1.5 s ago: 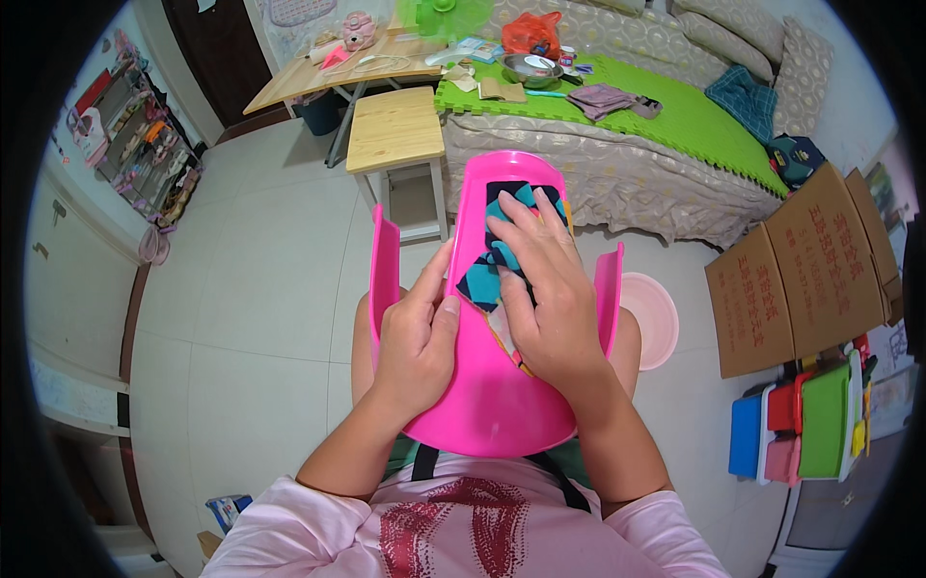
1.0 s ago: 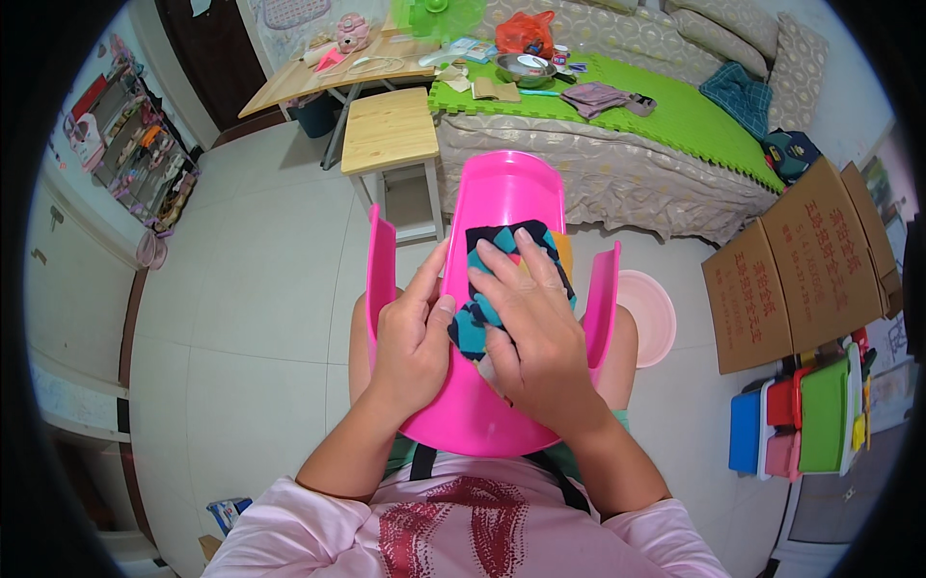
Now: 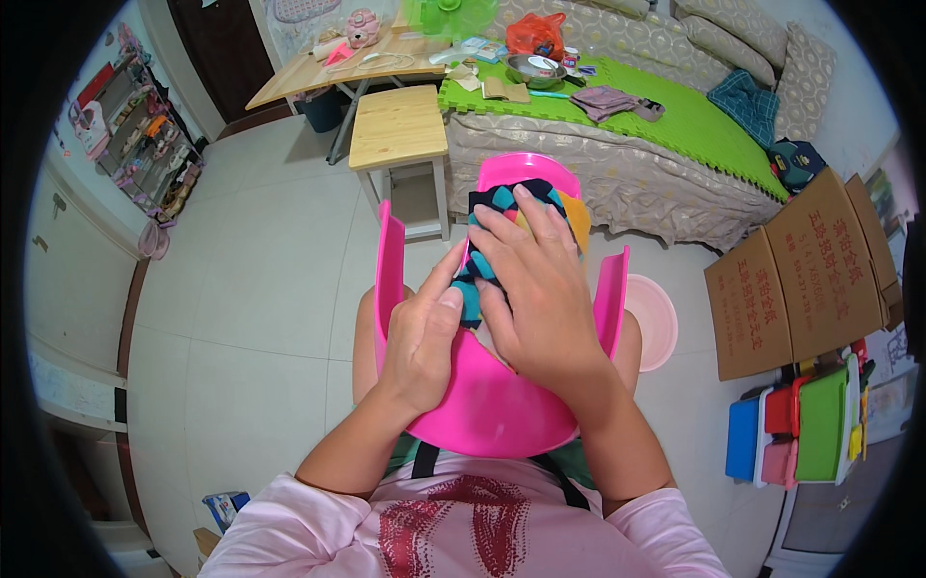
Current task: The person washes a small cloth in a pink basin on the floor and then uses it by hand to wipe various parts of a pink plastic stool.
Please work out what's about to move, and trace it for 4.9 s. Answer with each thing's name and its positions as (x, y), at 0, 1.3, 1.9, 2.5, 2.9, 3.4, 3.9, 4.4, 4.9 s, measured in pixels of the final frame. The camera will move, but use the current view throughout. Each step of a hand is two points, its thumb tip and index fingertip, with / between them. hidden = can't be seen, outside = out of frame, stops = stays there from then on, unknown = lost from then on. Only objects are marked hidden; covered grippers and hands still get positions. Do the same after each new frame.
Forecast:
pink plastic stool: (485, 368) (480, 375) (476, 375) (480, 366) (478, 368) (473, 384) (484, 363) (478, 366) (472, 374)
teal and black patterned cloth: (506, 243) (510, 274) (514, 284) (512, 251) (514, 256) (516, 286) (513, 240) (515, 250) (516, 287)
left hand: (451, 291)/(461, 250) (452, 285)/(460, 246) (464, 293)/(462, 240) (464, 296)/(458, 237) (465, 296)/(462, 237) (477, 288)/(466, 234) (476, 290)/(459, 231) (470, 289)/(462, 235) (468, 290)/(459, 234)
right hand: (489, 288)/(484, 231) (499, 315)/(490, 279) (512, 323)/(502, 266) (496, 288)/(505, 222) (496, 296)/(508, 226) (506, 326)/(510, 257) (497, 277)/(506, 206) (496, 290)/(511, 219) (514, 328)/(507, 267)

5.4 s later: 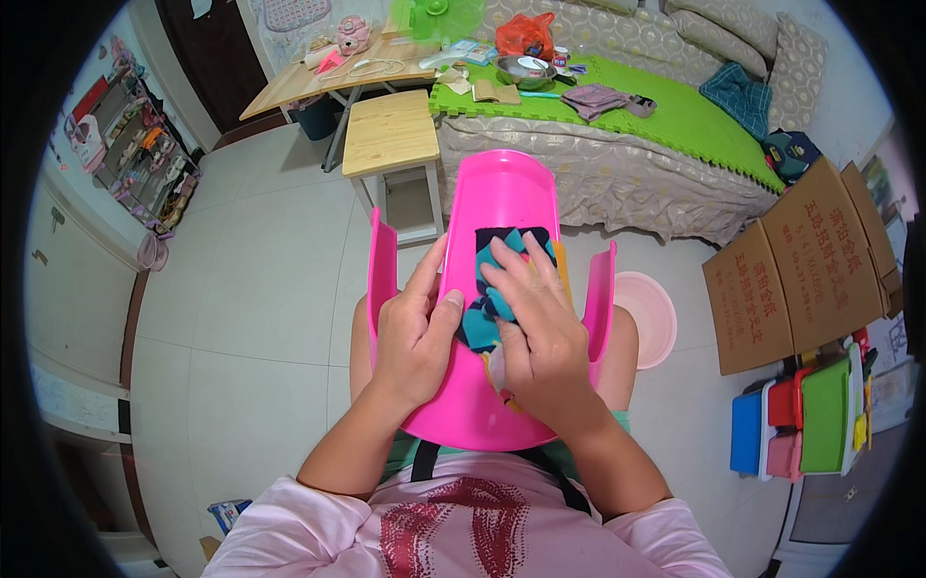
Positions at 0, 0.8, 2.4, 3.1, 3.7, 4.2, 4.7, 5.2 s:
pink plastic stool: (472, 364) (478, 351) (477, 350) (466, 378) (466, 369) (472, 357) (461, 397) (463, 373)
teal and black patterned cloth: (505, 286) (507, 260) (504, 258) (504, 298) (502, 287) (503, 261) (498, 308) (497, 291)
right hand: (513, 323)/(497, 270) (510, 285)/(501, 232) (505, 281)/(491, 236) (501, 342)/(483, 294) (498, 320)/(488, 274) (497, 296)/(481, 248) (493, 348)/(473, 306) (497, 327)/(476, 282)

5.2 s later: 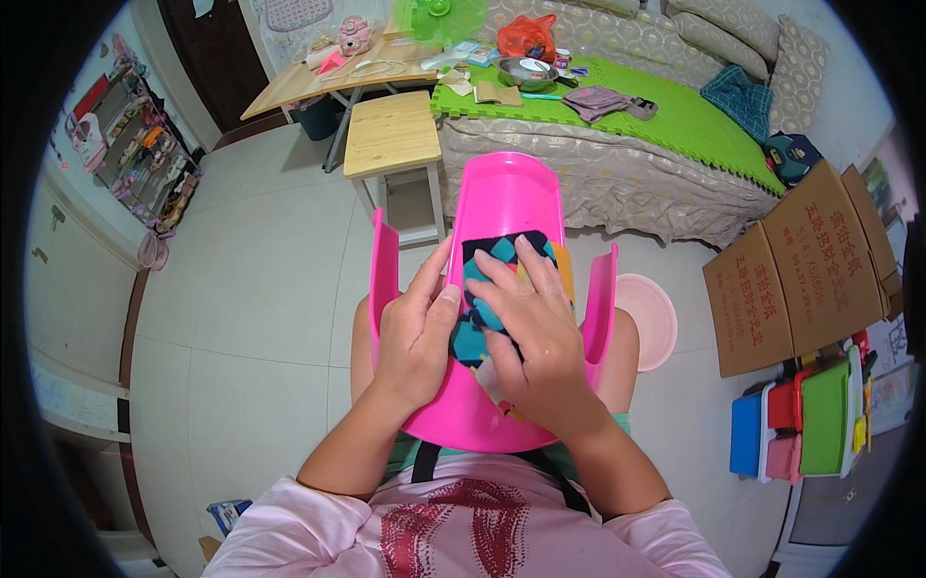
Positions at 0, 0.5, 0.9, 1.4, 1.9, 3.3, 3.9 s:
pink plastic stool: (466, 376) (476, 354) (475, 364) (461, 400) (461, 378) (445, 406) (460, 393)
teal and black patterned cloth: (501, 293) (500, 245) (503, 260) (502, 304) (499, 283) (483, 317) (494, 303)
left hand: (450, 288)/(447, 239) (447, 288)/(443, 235) (446, 286)/(450, 240) (444, 283)/(454, 245) (442, 280)/(449, 240) (388, 240)/(463, 233) (417, 274)/(456, 248)
right hand: (500, 329)/(480, 285) (491, 275)/(481, 231) (492, 297)/(482, 245) (488, 344)/(469, 299) (490, 325)/(474, 279) (477, 358)/(461, 307) (488, 342)/(470, 306)

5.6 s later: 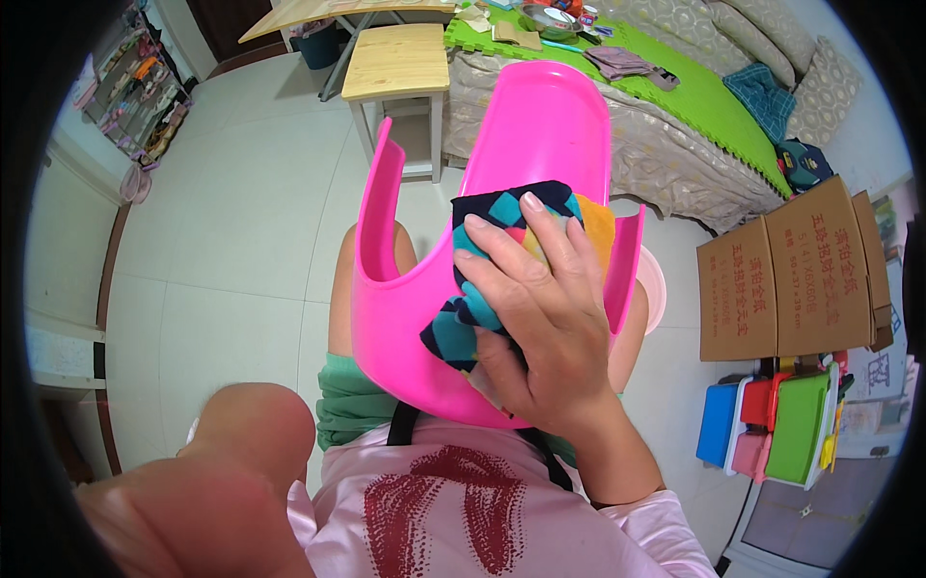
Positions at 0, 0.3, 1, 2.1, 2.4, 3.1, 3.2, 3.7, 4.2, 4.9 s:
pink plastic stool: (434, 286) (445, 280) (530, 167) (508, 211) (512, 212) (453, 221) (455, 216) (451, 238) (508, 218) (467, 228)
teal and black patterned cloth: (506, 267) (516, 266) (516, 258) (484, 279) (491, 280) (506, 214) (506, 209) (509, 246) (508, 288) (518, 226)
right hand: (486, 324)/(471, 256) (490, 324)/(467, 261) (503, 307)/(489, 238) (443, 361)/(430, 308) (457, 360)/(439, 308) (490, 235)/(489, 177) (494, 227)/(493, 169) (488, 284)/(481, 213) (475, 351)/(464, 286) (512, 244)/(503, 186)

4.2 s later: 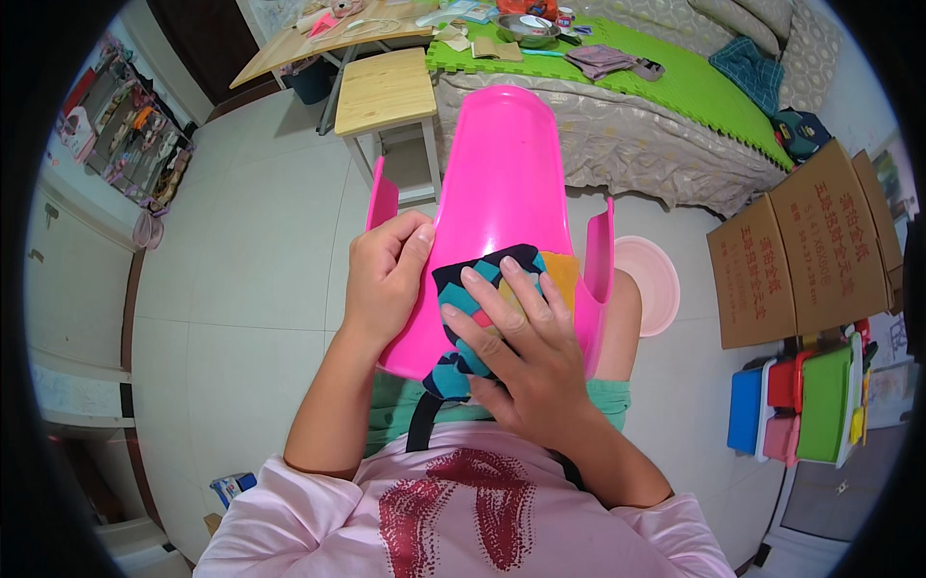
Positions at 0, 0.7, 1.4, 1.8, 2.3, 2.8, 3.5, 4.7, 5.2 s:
pink plastic stool: (495, 238) (457, 253) (488, 222) (472, 261) (431, 275) (446, 252) (460, 213) (450, 264) (485, 262)
teal and black patterned cloth: (498, 306) (500, 247) (491, 293) (484, 342) (488, 335) (464, 311) (413, 289) (440, 337) (593, 300)
left hand: (429, 230)/(434, 241) (424, 224)/(431, 236) (429, 221)/(435, 232) (401, 207)/(422, 223) (334, 197)/(387, 218) (387, 240)/(404, 258) (333, 237)/(390, 251) (370, 247)/(399, 255) (476, 194)/(454, 174)
right hand: (475, 368)/(454, 310) (498, 265)/(481, 211) (477, 356)/(453, 304) (483, 399)/(479, 377) (494, 365)/(490, 342) (473, 348)/(447, 292) (407, 349)/(383, 291) (450, 404)/(430, 380) (651, 273)/(615, 248)

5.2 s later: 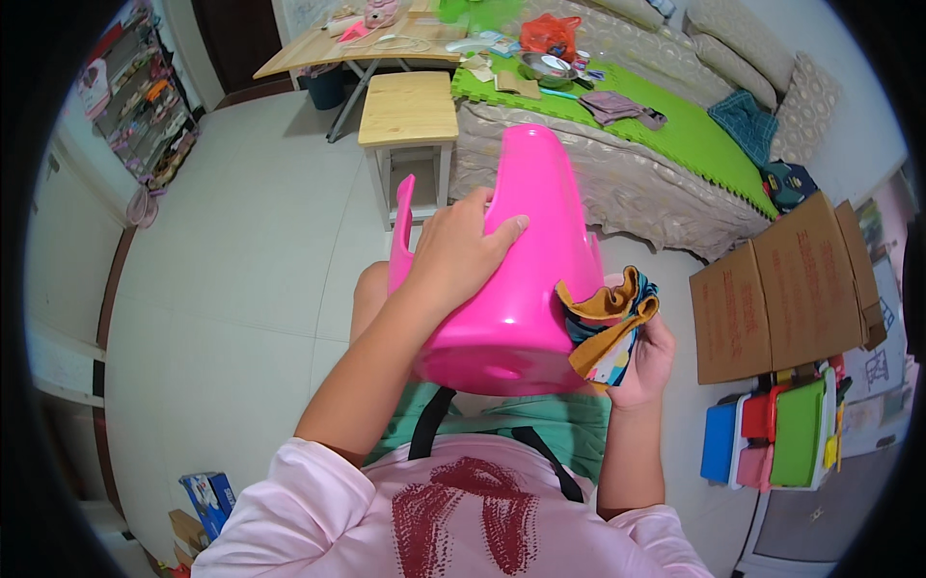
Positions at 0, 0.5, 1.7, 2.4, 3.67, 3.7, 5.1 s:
pink plastic stool: (514, 282) (548, 237) (524, 254) (521, 268) (495, 234) stops
teal and black patterned cloth: (608, 321) (681, 336) (569, 340) (519, 357) (507, 308) (508, 308) (487, 339)
left hand: (516, 220)/(493, 200) (528, 283)/(509, 222) (484, 344)/(487, 338) (479, 379)/(486, 369) (469, 314)/(504, 321) (466, 313)/(502, 321) (451, 315)/(503, 320)
right hand: (656, 302)/(630, 278) (713, 331)/(703, 303) (595, 321)/(571, 318) (538, 331)/(520, 331) (528, 280)/(504, 280) (529, 281)/(505, 280) (492, 379)/(489, 355)

